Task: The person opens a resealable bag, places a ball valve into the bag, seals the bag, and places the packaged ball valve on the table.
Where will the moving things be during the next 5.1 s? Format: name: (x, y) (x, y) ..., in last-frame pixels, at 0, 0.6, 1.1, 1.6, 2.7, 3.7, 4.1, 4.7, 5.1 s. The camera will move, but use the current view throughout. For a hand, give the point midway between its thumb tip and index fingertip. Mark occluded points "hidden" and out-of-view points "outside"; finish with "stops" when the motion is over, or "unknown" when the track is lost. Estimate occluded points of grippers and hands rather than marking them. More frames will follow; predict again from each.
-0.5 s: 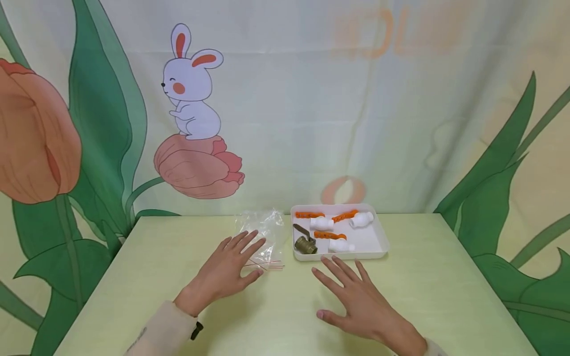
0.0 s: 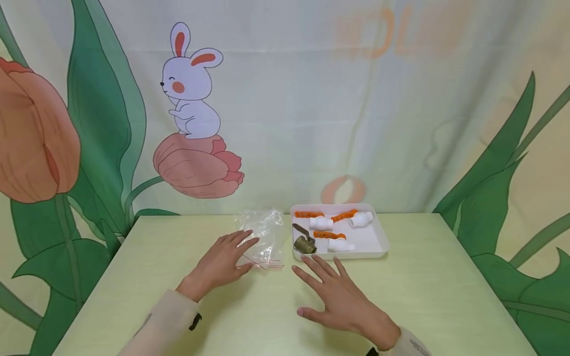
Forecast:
clear resealable bag with red strip: (262, 238) (262, 238) (262, 238) (261, 236) (264, 227) (285, 224) (295, 223) (298, 236) (300, 239)
left hand: (253, 244) (252, 246) (249, 246) (247, 246) (247, 220) (263, 223) (273, 230) (285, 237) (289, 240)
right hand: (288, 275) (274, 265) (266, 261) (264, 258) (276, 228) (279, 225) (283, 225) (284, 228) (287, 230)

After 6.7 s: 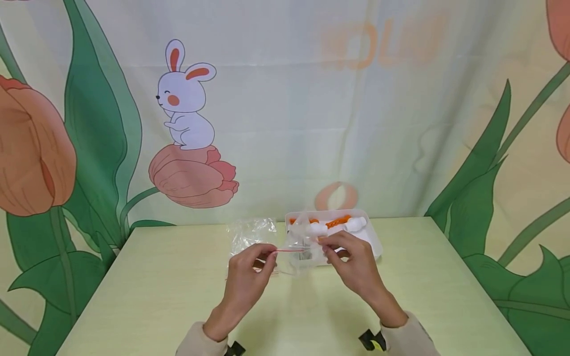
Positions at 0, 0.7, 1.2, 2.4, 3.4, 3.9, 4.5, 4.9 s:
clear resealable bag with red strip: (298, 250) (298, 251) (297, 254) (270, 256) (266, 255) (266, 254) (271, 253) (272, 254)
left hand: (271, 245) (271, 246) (269, 246) (249, 244) (242, 242) (246, 242) stops
right hand: (311, 239) (312, 241) (310, 242) (314, 232) (307, 224) (298, 223) (297, 224) (298, 229)

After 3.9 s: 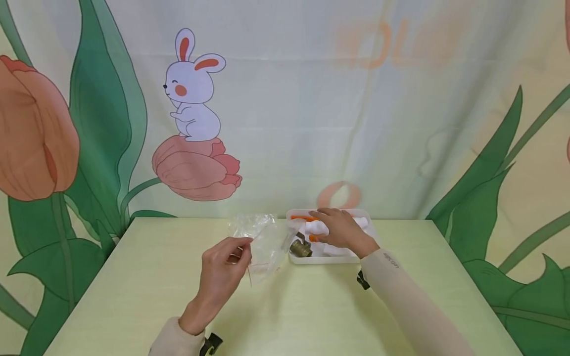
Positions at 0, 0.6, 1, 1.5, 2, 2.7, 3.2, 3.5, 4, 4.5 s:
white ball valve with orange handle: (330, 246) (330, 246) (330, 246) (330, 246) (327, 247) (327, 242) (336, 238) (338, 233) (336, 226) (337, 224)
right hand: (300, 221) (299, 222) (300, 227) (303, 231) (305, 235) (310, 232) (319, 222) (321, 217) (324, 209) (332, 208)

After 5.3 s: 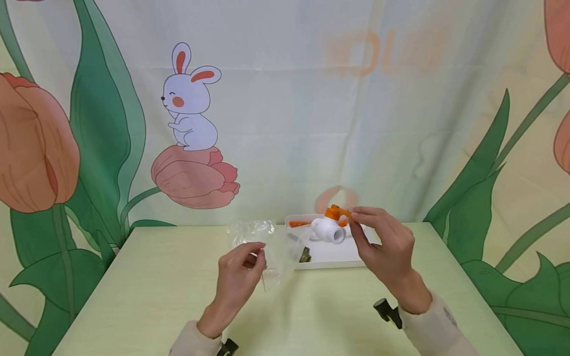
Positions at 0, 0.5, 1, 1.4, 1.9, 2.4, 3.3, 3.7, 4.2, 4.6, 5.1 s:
clear resealable bag with red strip: (282, 257) (286, 258) (288, 259) (288, 260) (290, 262) (291, 264) (292, 272) (292, 273) (289, 275) stops
white ball valve with orange handle: (330, 225) (313, 236) (296, 249) (295, 248) (298, 253) (296, 261) (294, 276) (294, 277) (290, 281) (288, 283) (286, 283)
left hand: (261, 243) (266, 241) (270, 240) (269, 240) (270, 242) (272, 242) (279, 244) (279, 245) (279, 245) (276, 242) (274, 239)
right hand: (338, 214) (326, 225) (307, 235) (304, 233) (301, 242) (294, 246) (286, 249) (285, 253) (282, 252) (285, 250) (286, 248)

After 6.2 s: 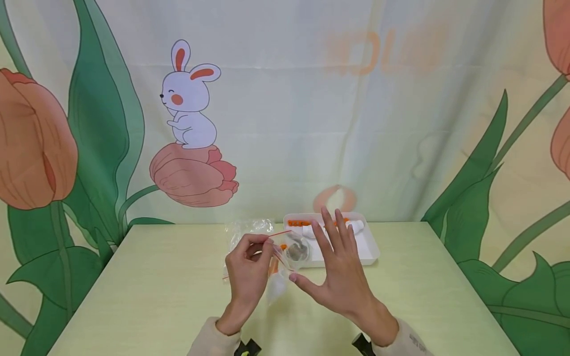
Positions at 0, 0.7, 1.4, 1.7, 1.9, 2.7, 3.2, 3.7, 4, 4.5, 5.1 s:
clear resealable bag with red strip: (281, 268) (277, 264) (277, 261) (278, 262) (279, 264) (286, 271) (297, 269) (300, 271) stops
white ball valve with orange handle: (276, 279) (272, 275) (272, 274) (274, 275) (276, 277) (282, 284) (304, 286) (309, 286) (308, 290) stops
left hand: (267, 234) (260, 228) (260, 228) (262, 229) (264, 231) (266, 235) (267, 240) (272, 235) (286, 236) (298, 240) (298, 244)
right hand: (295, 240) (299, 240) (284, 250) (285, 249) (285, 249) (293, 246) (305, 234) (309, 235) (307, 238) (305, 242) (306, 243)

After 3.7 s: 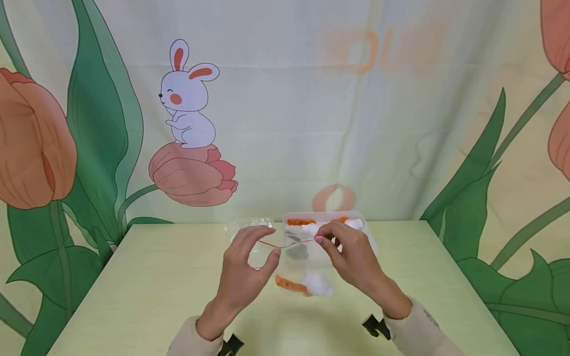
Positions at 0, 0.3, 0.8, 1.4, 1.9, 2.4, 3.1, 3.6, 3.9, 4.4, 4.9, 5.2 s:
white ball valve with orange handle: (308, 285) (307, 289) (304, 291) (305, 289) (297, 291) (304, 295) (302, 294) (302, 290) (301, 296) (303, 290) (305, 293) (303, 289)
left hand: (271, 233) (285, 234) (297, 238) (297, 242) (295, 241) (297, 240) (293, 242) (291, 244) (290, 244) (289, 245) (285, 246) (284, 246)

